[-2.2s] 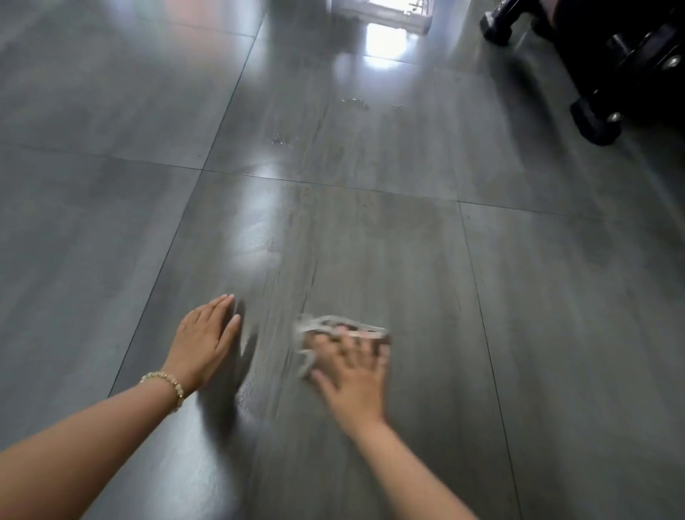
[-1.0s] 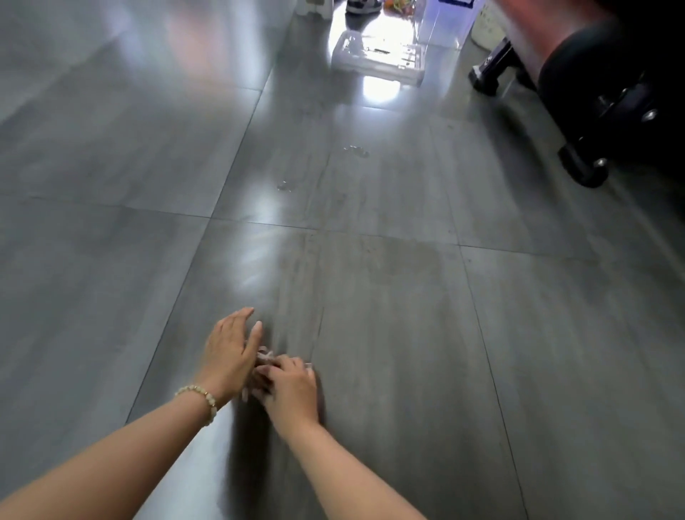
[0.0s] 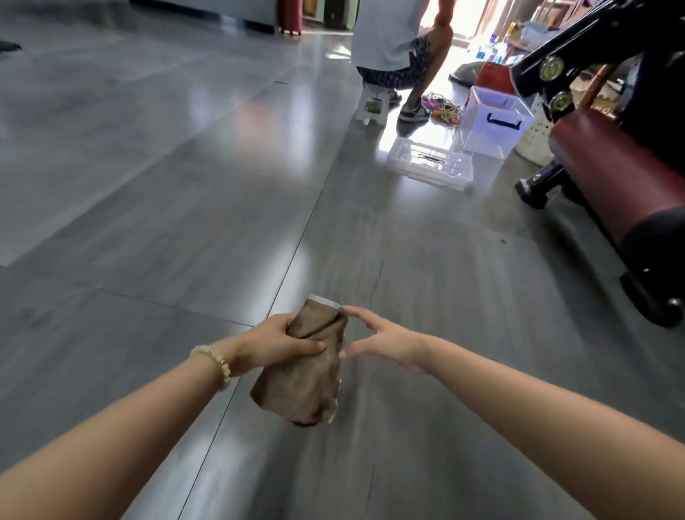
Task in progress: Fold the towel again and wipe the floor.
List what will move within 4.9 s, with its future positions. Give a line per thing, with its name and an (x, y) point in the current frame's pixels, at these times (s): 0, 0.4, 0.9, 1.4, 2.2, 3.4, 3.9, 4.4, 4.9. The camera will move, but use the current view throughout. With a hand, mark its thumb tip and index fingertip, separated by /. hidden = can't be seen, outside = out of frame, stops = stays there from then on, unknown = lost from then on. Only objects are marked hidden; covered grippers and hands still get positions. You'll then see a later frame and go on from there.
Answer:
brown towel with white trim: (304, 367) (403, 300) (426, 278) (459, 339) (454, 322) (393, 285) (341, 277) (351, 281) (450, 332)
left hand: (327, 346)/(326, 336) (410, 282)/(403, 275) (420, 266)/(417, 269) (413, 316)/(414, 307) (343, 293)/(338, 279) (282, 300)/(270, 302) (267, 301)/(255, 303) (264, 310)/(250, 311) (321, 291)/(309, 292)
right hand: (339, 353)/(335, 311) (422, 287)/(413, 287) (438, 262)/(429, 264) (468, 322)/(471, 317) (432, 316)/(434, 303) (374, 278)/(374, 267) (322, 273)/(319, 260) (329, 275)/(332, 262) (424, 321)/(429, 320)

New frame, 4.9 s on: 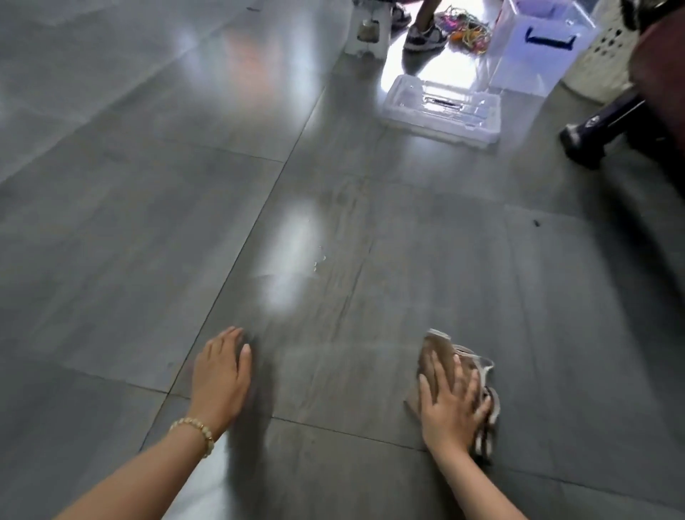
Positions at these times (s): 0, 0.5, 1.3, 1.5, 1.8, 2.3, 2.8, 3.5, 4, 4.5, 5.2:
brown towel with white trim: (454, 391) (571, 452) (436, 326) (340, 336) (496, 309) (421, 274) (365, 264) (234, 345) (292, 358) (495, 361) (363, 326)
left hand: (248, 345)/(242, 336) (365, 380)/(355, 364) (277, 330)/(265, 316) (288, 312)/(274, 304) (270, 312)/(256, 304) (232, 323)/(222, 314) (196, 326)/(189, 316) (143, 384)/(134, 378) (193, 383)/(183, 368) (330, 348)/(318, 336) (316, 281)/(315, 269)
right hand: (415, 375)/(425, 363) (527, 430)/(539, 410) (403, 320)/(411, 303) (322, 359)/(316, 338) (470, 293)/(488, 282) (402, 267)/(405, 251) (343, 263)/(349, 247) (203, 382)/(206, 354) (260, 388)/(262, 355) (452, 342)/(476, 331) (433, 292)/(435, 285)

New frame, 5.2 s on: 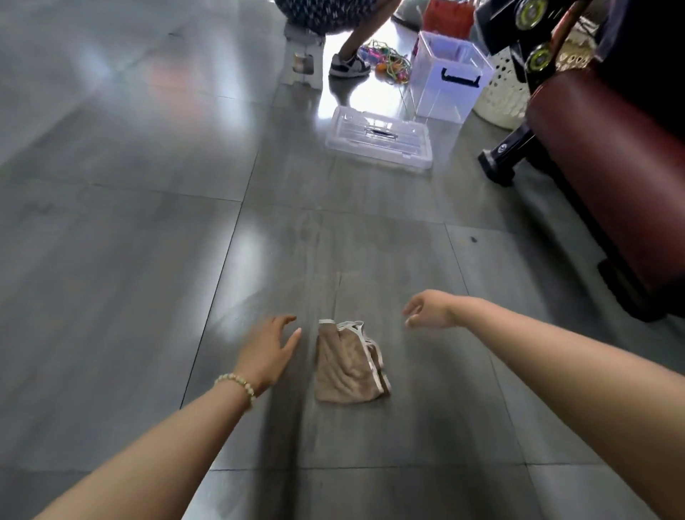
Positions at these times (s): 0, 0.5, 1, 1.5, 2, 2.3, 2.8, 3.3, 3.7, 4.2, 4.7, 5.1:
brown towel with white trim: (349, 365) (359, 355) (361, 356) (357, 351) (365, 332) (365, 290) (361, 269) (329, 329) (393, 334) (413, 340) (428, 347) (462, 310)
left hand: (300, 329)/(295, 316) (373, 343)/(357, 350) (365, 330)/(352, 335) (375, 366)/(370, 365) (351, 291)/(337, 291) (349, 265)/(339, 284) (335, 257)/(325, 274) (296, 319)/(291, 307) (301, 317)/(299, 301) (345, 326)/(332, 310) (352, 312)/(336, 312) (342, 281)/(325, 282)
right hand: (405, 323)/(405, 315) (384, 337)/(384, 336) (354, 328)/(363, 327) (388, 340)/(375, 333) (368, 312)/(379, 314) (369, 255)/(367, 260) (376, 270)/(372, 272) (321, 356)/(305, 331) (375, 352)/(370, 326) (387, 345)/(390, 325) (402, 354)/(405, 332) (437, 299)/(453, 287)

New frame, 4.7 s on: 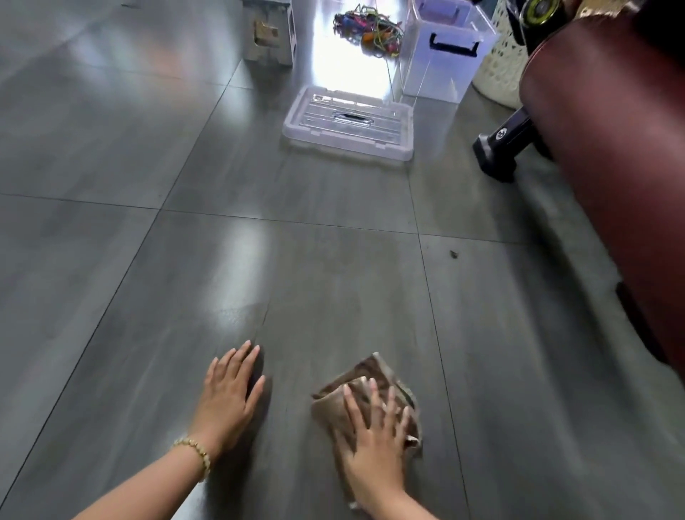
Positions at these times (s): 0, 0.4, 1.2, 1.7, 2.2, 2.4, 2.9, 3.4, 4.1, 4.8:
brown towel with white trim: (366, 416) (423, 357) (293, 307) (288, 281) (304, 265) (251, 326) (169, 341) (104, 382) (161, 248) (218, 229)
left hand: (262, 370)/(254, 360) (251, 326)/(241, 320) (209, 310)/(201, 308) (206, 311)/(193, 300) (182, 324)/(161, 320) (160, 324)/(145, 316) (91, 346)/(81, 346) (4, 393)/outside (57, 336)/(60, 328) (137, 292)/(124, 279)
right hand: (331, 424)/(343, 388) (394, 338)/(417, 321) (274, 331)/(269, 307) (264, 294)/(264, 274) (276, 271)/(284, 253) (253, 348)/(229, 324) (157, 370)/(144, 346) (84, 420)/(66, 396) (138, 257)/(137, 236) (197, 235)/(199, 214)

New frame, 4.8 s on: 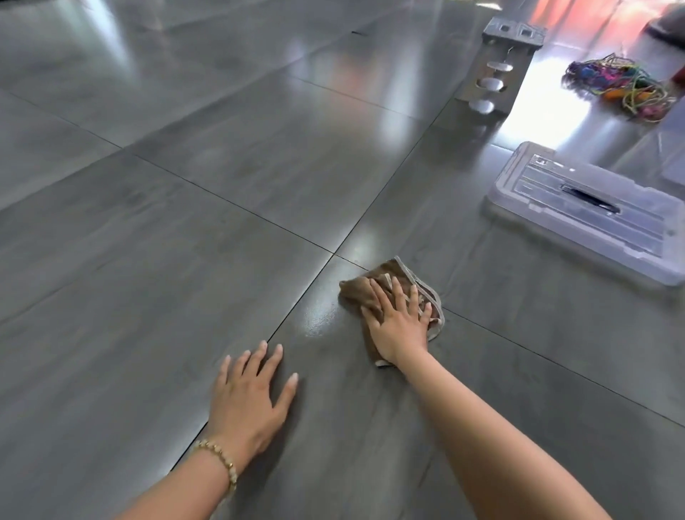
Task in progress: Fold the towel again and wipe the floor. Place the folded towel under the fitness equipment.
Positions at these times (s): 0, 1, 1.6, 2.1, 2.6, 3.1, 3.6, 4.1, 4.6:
brown towel with white trim: (392, 305) (444, 374) (431, 487) outside outside outside outside outside outside
left hand: (293, 379)/(279, 335) (383, 398)/(365, 364) (378, 447)/(354, 411) outside/(243, 508) outside outside outside/(387, 514) outside outside
right hand: (366, 305)/(375, 277) (419, 382)/(419, 345) outside/(397, 474) outside/(366, 506) outside outside outside outside outside

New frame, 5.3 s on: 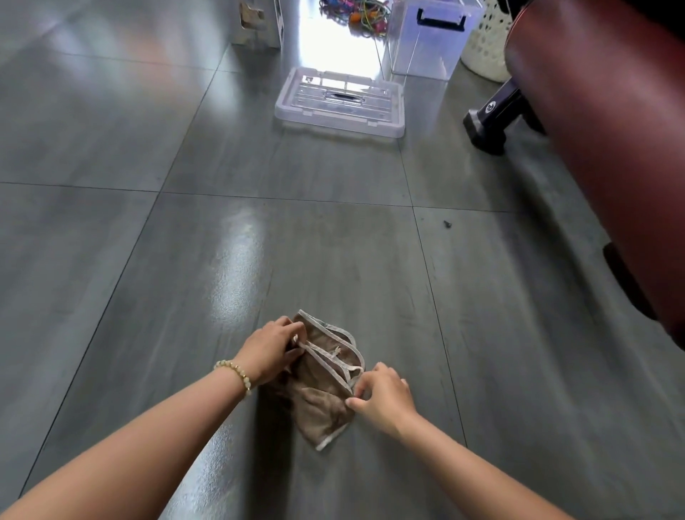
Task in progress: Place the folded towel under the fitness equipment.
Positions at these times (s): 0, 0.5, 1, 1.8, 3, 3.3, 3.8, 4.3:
brown towel with white trim: (319, 380) (311, 381) (331, 294) (320, 269) (351, 374) (348, 362) (348, 367) (348, 330)
left hand: (304, 347)/(305, 339) (297, 344)/(294, 338) (300, 230)/(300, 235) (256, 165)/(260, 160) (319, 337)/(320, 334) (317, 311)/(315, 303) (321, 338)/(318, 330) (316, 353)/(320, 339)
right hand: (344, 397)/(357, 399) (324, 371)/(334, 361) (362, 279)/(363, 262) (384, 210)/(389, 187) (381, 360)/(386, 357) (370, 331)/(376, 330) (367, 345)/(370, 336) (382, 360)/(386, 346)

